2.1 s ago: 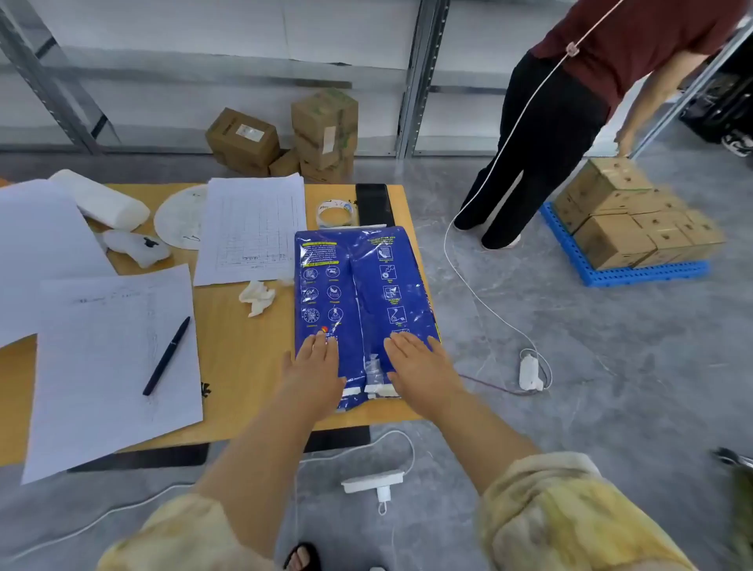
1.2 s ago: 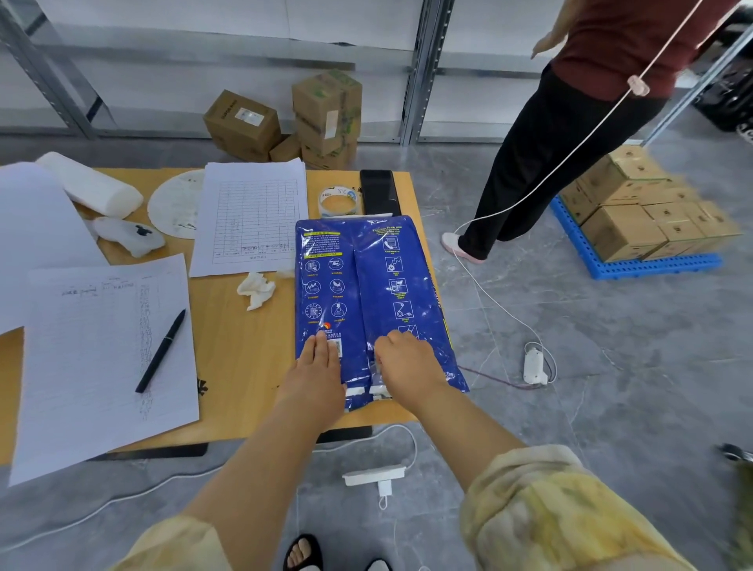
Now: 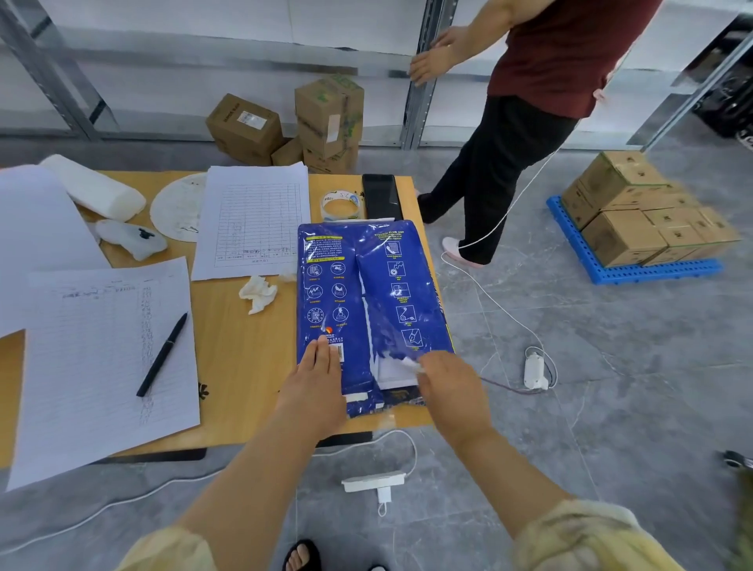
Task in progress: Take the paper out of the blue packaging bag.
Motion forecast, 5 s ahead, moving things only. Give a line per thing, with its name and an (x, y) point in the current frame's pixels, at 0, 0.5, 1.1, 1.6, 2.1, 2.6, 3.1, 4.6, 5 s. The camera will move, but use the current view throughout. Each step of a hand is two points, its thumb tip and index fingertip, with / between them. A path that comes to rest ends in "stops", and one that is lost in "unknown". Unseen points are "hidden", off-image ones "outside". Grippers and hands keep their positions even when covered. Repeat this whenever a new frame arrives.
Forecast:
stack of blank white paper: (397, 371) (397, 371) (397, 371) (397, 371) (373, 327) (368, 320) (388, 342) hidden hidden
left hand: (350, 394)/(336, 339) (350, 384)/(350, 331) (327, 354)/(324, 343) (277, 394)/(294, 346) (278, 394)/(294, 347) (279, 394)/(295, 349) (294, 369)/(305, 378) (311, 301)/(321, 279) (243, 237)/(255, 215)
right hand: (431, 372)/(429, 372) (482, 342)/(490, 333) (468, 387)/(455, 377) (450, 359)/(454, 374) (445, 363)/(445, 363) (421, 345)/(420, 338) (445, 378)/(435, 360) (585, 389)/(564, 354) (558, 297)/(540, 271)

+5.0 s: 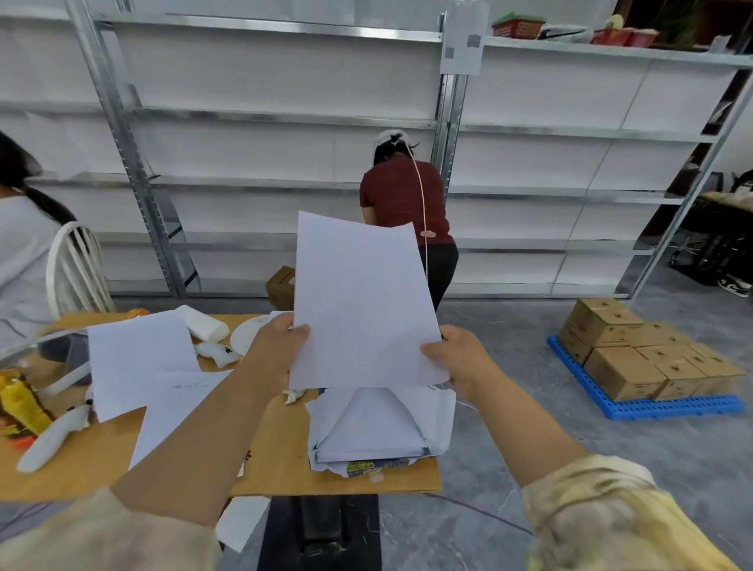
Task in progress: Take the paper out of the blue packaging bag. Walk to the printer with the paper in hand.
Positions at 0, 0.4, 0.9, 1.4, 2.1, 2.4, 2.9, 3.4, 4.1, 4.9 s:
stack of blank white paper: (364, 306) (307, 293) (84, 314) outside hidden hidden hidden hidden hidden hidden
left hand: (302, 324)/(306, 318) (241, 322)/(248, 314) outside/(8, 356) outside unknown
right hand: (424, 349)/(417, 338) (371, 320)/(363, 315) (176, 335)/(164, 331) outside outside unknown

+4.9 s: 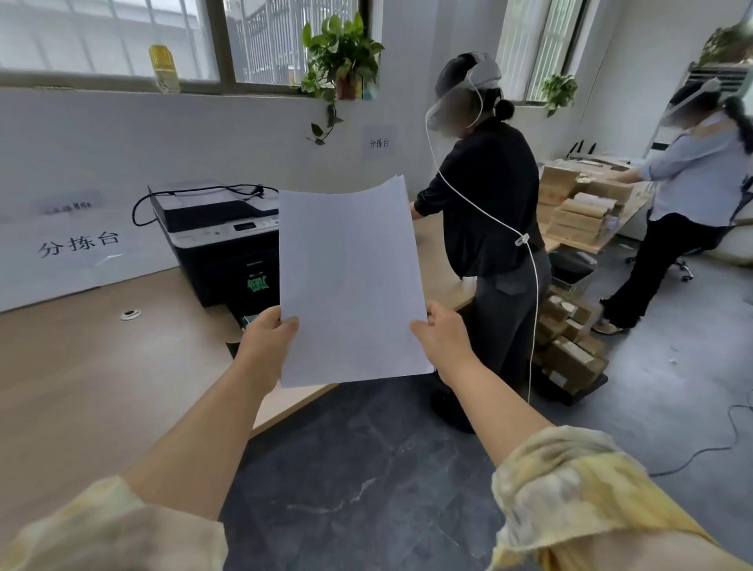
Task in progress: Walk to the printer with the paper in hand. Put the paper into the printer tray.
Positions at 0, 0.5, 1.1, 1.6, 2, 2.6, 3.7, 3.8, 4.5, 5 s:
stack of blank white paper: (352, 286) (339, 253) (316, 245) (317, 253) (306, 265) (293, 282) (289, 300) (288, 296) (286, 294) (291, 285)
left hand: (294, 314)/(302, 308) (298, 275)/(304, 270) (284, 273)/(288, 269) (293, 283)/(295, 277) (283, 296)/(287, 290) (275, 324)/(282, 317) (274, 337)/(276, 336) (274, 337)/(276, 333) (279, 347)/(284, 341) (273, 323)/(277, 314)
right hand: (415, 323)/(407, 315) (387, 275)/(380, 269) (361, 263)/(358, 259) (358, 266)/(355, 265) (345, 283)/(344, 279) (334, 302)/(334, 298) (329, 324)/(325, 318) (330, 325)/(325, 318) (331, 325)/(328, 320) (329, 298)/(323, 290)

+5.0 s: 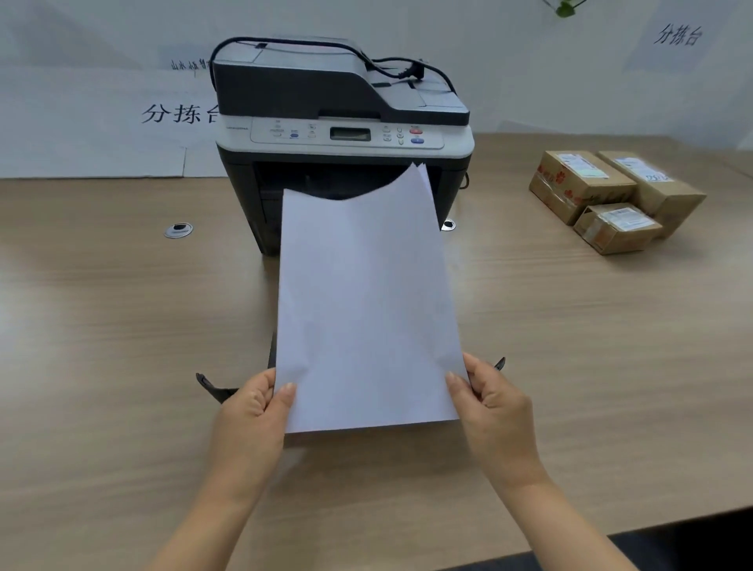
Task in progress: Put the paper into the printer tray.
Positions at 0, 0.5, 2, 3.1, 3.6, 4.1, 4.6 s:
black printer paper tray: (271, 359) (271, 359) (271, 359) (356, 334) (356, 332) (356, 333) (347, 334)
left hand: (291, 383)/(305, 370) (294, 357)/(295, 345) (294, 338)/(292, 346) (269, 334)/(280, 342) (273, 337)/(292, 338) (278, 334)/(288, 343) (304, 356)/(298, 356)
right hand: (446, 374)/(435, 357) (450, 354)/(444, 344) (439, 330)/(435, 334) (453, 326)/(442, 320) (449, 337)/(440, 342) (446, 326)/(440, 336) (423, 343)/(423, 329)

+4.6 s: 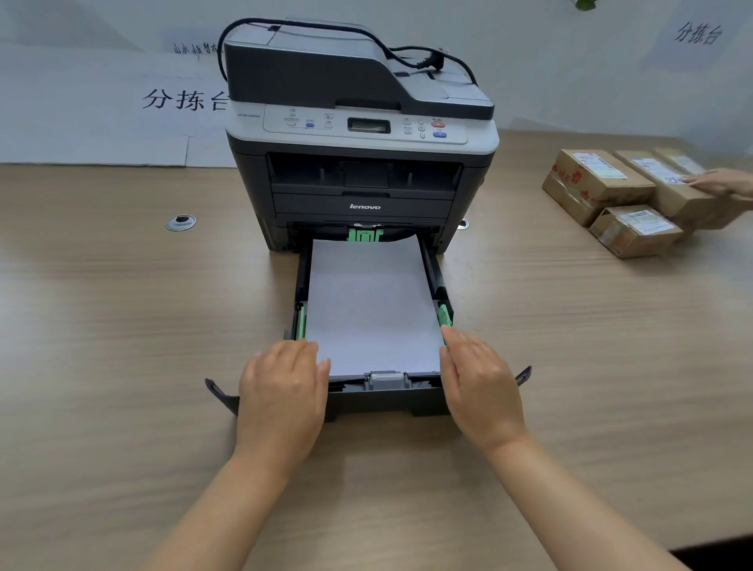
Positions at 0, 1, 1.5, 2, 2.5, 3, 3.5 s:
black printer paper tray: (374, 344) (371, 327) (366, 292) (363, 258) (361, 246) (361, 241) (359, 239)
left hand: (320, 362)/(312, 361) (327, 432)/(309, 373) (328, 364)/(309, 317) (327, 305)/(310, 265) (331, 280)/(311, 242) (332, 268)/(313, 236) (332, 267)/(313, 234)
right hand: (447, 351)/(445, 335) (416, 422)/(442, 375) (403, 367)/(427, 321) (397, 312)/(411, 267) (392, 284)/(405, 250) (391, 276)/(405, 240) (389, 275)/(404, 238)

